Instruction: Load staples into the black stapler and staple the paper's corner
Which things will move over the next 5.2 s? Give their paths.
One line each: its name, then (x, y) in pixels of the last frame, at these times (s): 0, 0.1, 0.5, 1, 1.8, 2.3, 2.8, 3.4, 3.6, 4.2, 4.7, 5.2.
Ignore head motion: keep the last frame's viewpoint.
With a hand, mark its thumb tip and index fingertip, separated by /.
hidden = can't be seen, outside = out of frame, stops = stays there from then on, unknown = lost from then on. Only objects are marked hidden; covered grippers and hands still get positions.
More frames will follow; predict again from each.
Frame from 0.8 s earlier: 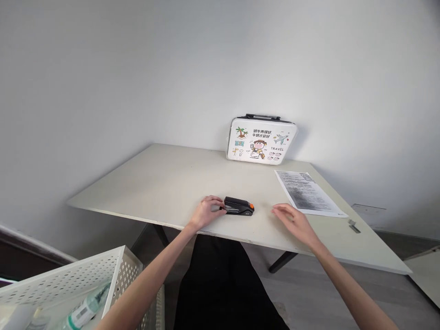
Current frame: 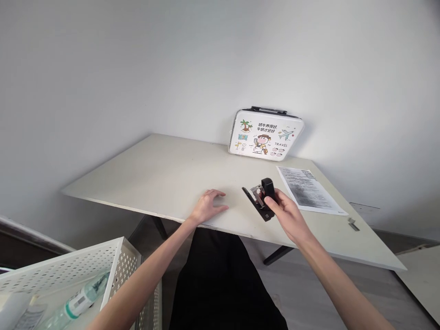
black stapler: (262, 199) (270, 203) (277, 206) (278, 209) (314, 224) (346, 234) (329, 226) (311, 216) (314, 217) (315, 217) (310, 217) (314, 215)
printed paper: (308, 189) (308, 189) (308, 189) (308, 189) (308, 189) (312, 185) (303, 186) stops
left hand: (227, 207)/(227, 198) (227, 205)/(226, 204) (227, 206)/(225, 208) (227, 205)/(225, 208) (272, 204)/(274, 197) (299, 213)/(299, 203) (282, 209)/(282, 200) (292, 229)/(295, 213) (293, 227)/(297, 214) (295, 228)/(300, 216) (286, 214)/(288, 196) (271, 194)/(272, 194)
right hand: (265, 197)/(260, 192) (274, 201)/(267, 194) (282, 207)/(275, 200) (281, 210)/(277, 203) (318, 226)/(311, 218) (351, 236)/(342, 227) (331, 228)/(324, 221) (320, 196)/(307, 209) (325, 198)/(314, 212) (325, 204)/(313, 209) (333, 208)/(320, 211) (314, 218)/(314, 214)

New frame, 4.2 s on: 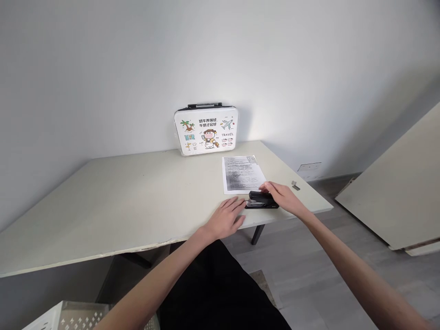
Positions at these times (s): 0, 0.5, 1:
left hand: (246, 217)/(250, 204) (237, 208)/(235, 190) (220, 194)/(222, 193)
right hand: (264, 186)/(260, 193) (273, 187)/(267, 192) (259, 202)/(260, 197)

